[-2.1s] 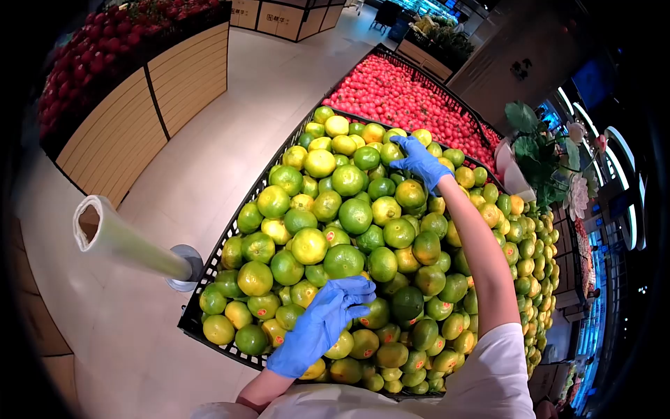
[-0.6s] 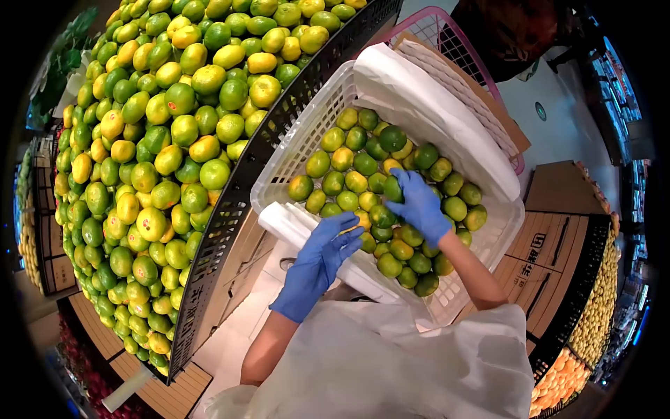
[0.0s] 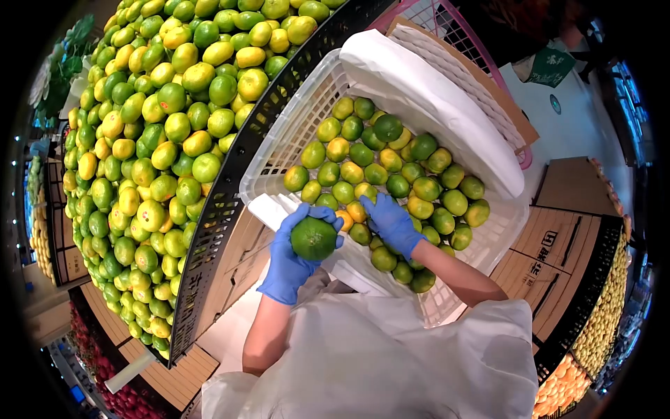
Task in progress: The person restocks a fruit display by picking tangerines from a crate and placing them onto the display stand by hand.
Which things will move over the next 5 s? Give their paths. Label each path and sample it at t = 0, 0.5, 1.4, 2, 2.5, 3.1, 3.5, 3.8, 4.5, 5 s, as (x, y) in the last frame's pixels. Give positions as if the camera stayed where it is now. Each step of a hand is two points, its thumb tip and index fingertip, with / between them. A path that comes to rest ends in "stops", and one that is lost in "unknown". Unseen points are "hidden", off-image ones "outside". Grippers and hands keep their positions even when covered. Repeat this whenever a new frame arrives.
dark green tangerine: (313, 238) (332, 268) (150, 337) (112, 317) (94, 289) (94, 302) (107, 322) (105, 325) (105, 314) (114, 304)
green-yellow tangerine: hidden (347, 221) (155, 297) (114, 284) (100, 260) (92, 249) (98, 263) (108, 276) (111, 279) (111, 265)
dark green tangerine: (387, 128) (387, 128) (307, 163) (106, 190) (113, 183) stops
left hand: (298, 205)/(321, 212) (325, 220)/(356, 220) (140, 307)/(165, 279) (105, 291)/(118, 269) (92, 270)/(104, 247) (93, 283)/(101, 264) (110, 319)/(106, 306) (105, 326)/(108, 309) (120, 311)/(104, 298) (134, 307)/(112, 286)
right hand: (374, 226)/(368, 200) (366, 184)/(360, 161) (289, 184)/(300, 136) (112, 208)/(94, 184) (98, 254)/(86, 226) (101, 258)/(84, 242) (110, 272)/(90, 260) (121, 285)/(100, 273) (123, 289)/(104, 276) (123, 275)/(102, 259)

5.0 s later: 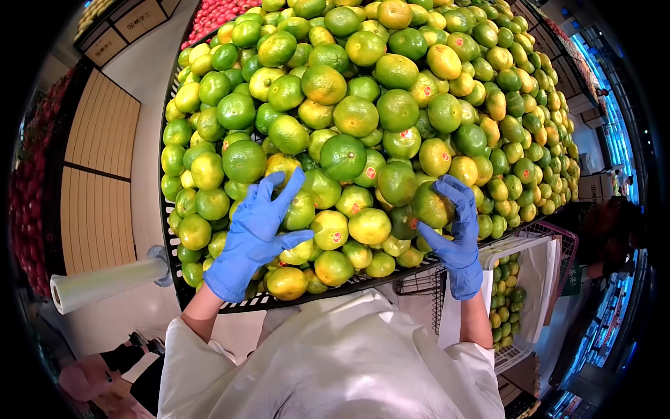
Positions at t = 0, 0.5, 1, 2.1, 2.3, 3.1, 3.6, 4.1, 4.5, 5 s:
green-yellow tangerine: (433, 204) (454, 151) (437, 75) hidden hidden hidden hidden hidden hidden (437, 77)
green tangerine with an orange patch: hidden hidden hidden (525, 300) (529, 301) (506, 330) (498, 339) (493, 345) (498, 342) (465, 344)
yellow-green tangerine: hidden hidden hidden hidden hidden hidden (520, 310) (505, 331) (511, 324) (484, 314)
left hand: (305, 239)/(303, 177) (327, 217)/(318, 164) (363, 246)/(358, 200) (480, 312)/(488, 303) (499, 325)/(505, 317) (514, 318)/(510, 320) (508, 323)/(505, 321) (509, 325)/(502, 331) (514, 323)/(508, 324) (483, 316)/(485, 311)
right hand: (419, 226)/(436, 185) (439, 167)/(462, 130) (425, 92)/(440, 56) (501, 326)/(509, 321) (519, 302)/(529, 297) (523, 316)/(533, 311) (514, 314)/(527, 306) (515, 320)/(521, 313) (497, 309)/(502, 307) (536, 297)/(532, 292)

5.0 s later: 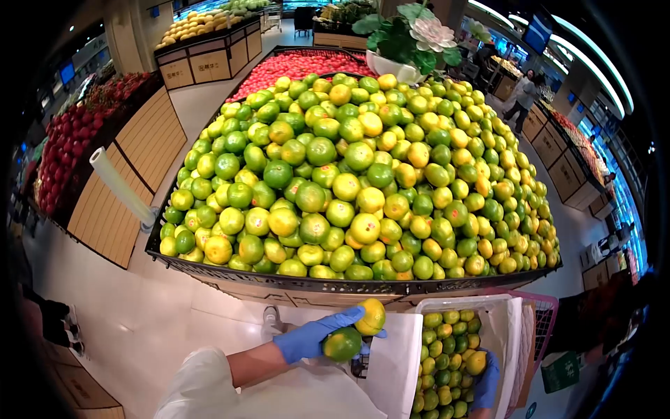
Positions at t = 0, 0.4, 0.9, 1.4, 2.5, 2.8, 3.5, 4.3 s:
green tangerine with an orange patch: (341, 344) (197, 240) (164, 189) (167, 181) (167, 177) (166, 168) (164, 168) (176, 170)
yellow-green tangerine: (368, 316) (201, 196) (164, 153) (170, 156) (170, 152) (169, 149) (220, 103) (187, 94)
yellow-green tangerine: (476, 362) (398, 226) (238, 97) (231, 122) (219, 115) stops
left hand: (359, 309)/(377, 321) (202, 204)/(230, 219) (165, 166)/(186, 168) (166, 164)/(187, 167) (166, 161)/(185, 163) (168, 159)/(181, 157) (170, 151)/(185, 155) (174, 161)/(186, 157)
right hand: (488, 355)/(483, 352) (360, 208)/(374, 192) (212, 92)/(222, 87) (215, 115)/(219, 112) (197, 109)/(203, 100) (174, 165)/(164, 160) (226, 108)/(229, 103) (176, 130)/(175, 118)

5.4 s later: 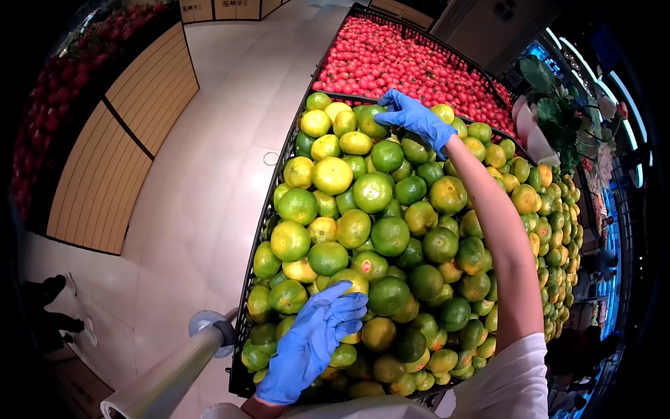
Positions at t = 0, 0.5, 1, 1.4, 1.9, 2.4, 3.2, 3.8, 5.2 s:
light green tangerine: hidden hidden hidden hidden hidden hidden hidden outside (469, 410)
left hand: (318, 303)/(341, 285) (316, 313)/(342, 291) (318, 313)/(344, 295) (328, 350)/(356, 330) (435, 407)/(446, 404) (494, 417)/(491, 418) outside/(488, 418) outside (464, 418)/(472, 399)
right hand: (376, 118)/(377, 107) (369, 120)/(367, 114) (362, 118)/(363, 115) (435, 138)/(431, 120) outside/(483, 415) outside outside outside (518, 399)/(507, 393)

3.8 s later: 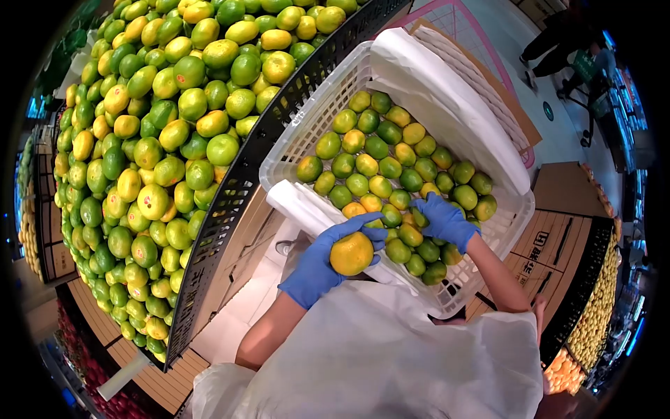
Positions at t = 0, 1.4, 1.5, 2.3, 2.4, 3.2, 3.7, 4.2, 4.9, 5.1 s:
orange-yellow tangerine: (351, 253) (145, 352) (136, 354) (130, 367) (119, 361) (101, 344) (92, 337) (95, 344) stops
light green tangerine: (421, 216) (149, 304) (139, 310) (129, 353) (120, 344) (105, 326) (91, 307) (67, 269) (77, 255) (77, 254)
green and orange tangerine: hidden (207, 232) (153, 267) (72, 268) (68, 242) (61, 212) stops
left hand: (354, 220)/(376, 217) (134, 328)/(145, 292) (128, 332)/(137, 302) (129, 368)/(124, 342) (118, 360)/(115, 334) (103, 342)/(102, 318) (91, 323)/(93, 302) (94, 329)/(93, 313) stops
right hand: (423, 233)/(410, 210) (167, 228)/(180, 224) (114, 264)/(136, 264) (67, 288)/(66, 275) (69, 265)/(61, 248) (61, 223)/(54, 219) (92, 324)/(86, 317) (60, 281)/(63, 273) (71, 266)/(68, 257) (77, 267)/(73, 260)

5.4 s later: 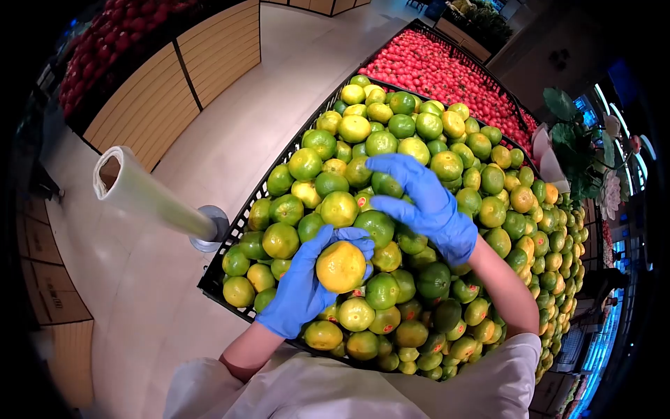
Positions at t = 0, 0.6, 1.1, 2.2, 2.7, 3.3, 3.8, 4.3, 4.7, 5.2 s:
orange-yellow tangerine: (340, 266) (376, 229) (344, 138) (349, 151) (391, 202) hidden hidden hidden hidden hidden
left hand: (324, 227)/(360, 234) (387, 244)/(371, 195) (348, 128)/(349, 123) (350, 162)/(353, 129) (428, 309)/(447, 287) outside outside outside outside outside
right hand: (372, 207)/(374, 167) (371, 257)/(373, 193) (414, 241)/(424, 207) (423, 267)/(430, 243) (456, 313)/(460, 300) outside outside outside outside outside

